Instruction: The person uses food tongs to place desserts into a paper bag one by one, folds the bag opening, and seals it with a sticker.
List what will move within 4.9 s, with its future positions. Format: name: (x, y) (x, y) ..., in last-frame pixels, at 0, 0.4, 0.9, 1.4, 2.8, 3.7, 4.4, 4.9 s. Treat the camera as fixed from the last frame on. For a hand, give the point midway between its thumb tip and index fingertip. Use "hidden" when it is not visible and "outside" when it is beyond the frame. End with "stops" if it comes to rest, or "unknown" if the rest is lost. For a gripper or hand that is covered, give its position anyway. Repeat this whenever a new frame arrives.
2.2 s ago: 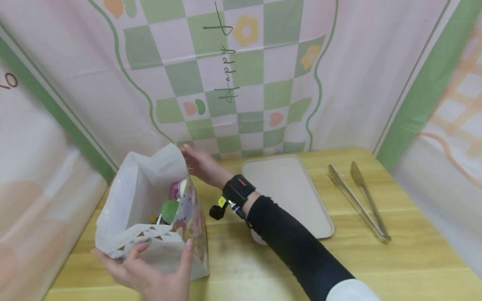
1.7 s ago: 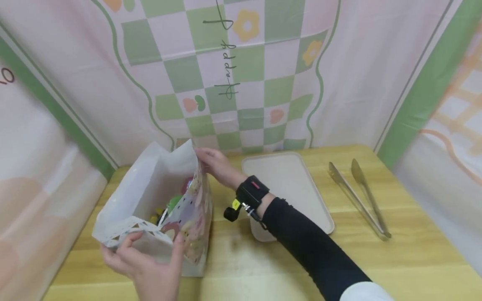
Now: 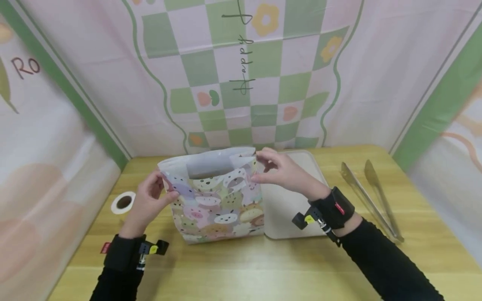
left hand: (187, 187) (183, 178) (190, 188) (195, 181) (200, 183) (186, 168) (187, 170) (195, 173)
right hand: (260, 170) (257, 173) (252, 175) (245, 173) (243, 173) (245, 153) (244, 162) (243, 171)

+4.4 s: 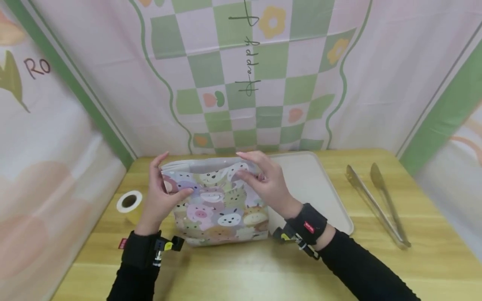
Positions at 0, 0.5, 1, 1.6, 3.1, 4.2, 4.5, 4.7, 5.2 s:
animal-print paper bag: (219, 203) (221, 206) (222, 211) (223, 212) (217, 187) (215, 177) stops
roll of yellow stickers: (133, 207) (133, 207) (133, 207) (133, 207) (133, 207) (134, 206) (135, 205) (137, 208) (153, 223)
left hand: (193, 170) (200, 173) (204, 192) (208, 205) (181, 148) (145, 206) (144, 208) (145, 209) (160, 227)
right hand: (248, 163) (247, 172) (250, 185) (252, 199) (241, 149) (250, 174) (251, 179) (258, 174) (250, 201)

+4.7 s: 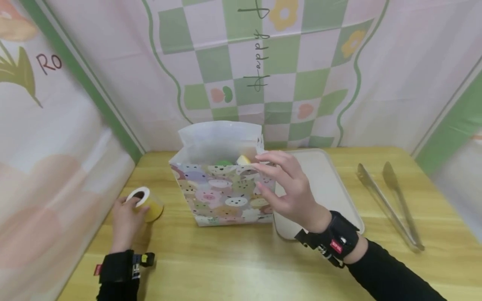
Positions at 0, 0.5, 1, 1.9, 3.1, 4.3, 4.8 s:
roll of yellow stickers: (145, 203) (161, 218) (208, 226) (225, 224) (233, 228) (214, 221) (140, 217)
yellow sticker strip: hidden hidden hidden hidden hidden (237, 231) (296, 182)
left hand: (153, 203) (167, 222) (219, 231) (242, 229) (238, 220) (220, 218) (149, 213)
right hand: (266, 174) (257, 201) (225, 224) (241, 221) (250, 224) (254, 234) (321, 166)

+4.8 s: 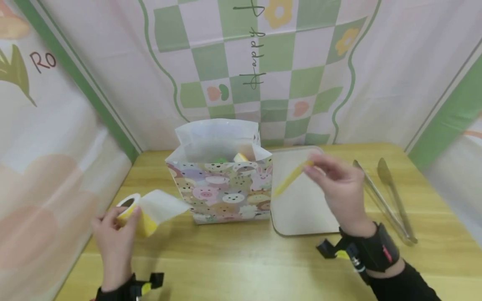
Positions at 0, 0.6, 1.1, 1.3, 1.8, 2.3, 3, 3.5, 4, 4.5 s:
animal-print paper bag: (222, 176) (222, 176) (220, 177) (221, 178) (223, 183) (224, 192) (226, 192) stops
roll of yellow stickers: (138, 215) (149, 208) (146, 207) (144, 207) (137, 206) stops
yellow sticker strip: (291, 178) (281, 108) (249, 119) (243, 123) (243, 139) (243, 154) (234, 147) (239, 144) (241, 149) (237, 153)
left hand: (147, 211) (159, 192) (191, 151) (195, 150) (211, 162) (212, 168) (209, 179) (214, 183) (214, 174) (230, 166)
right hand: (316, 162) (290, 130) (268, 143) (263, 148) (257, 155) (256, 163) (264, 168) (259, 176) (257, 169) (245, 165)

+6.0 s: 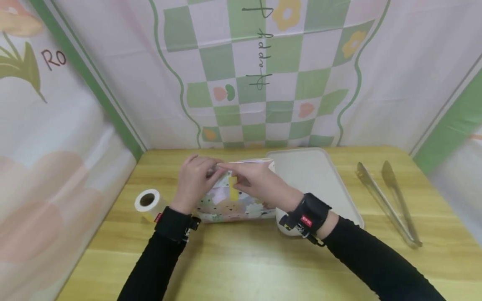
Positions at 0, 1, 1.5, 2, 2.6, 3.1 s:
right hand: (237, 176) (237, 169) (245, 189) (242, 192) (245, 206) unknown

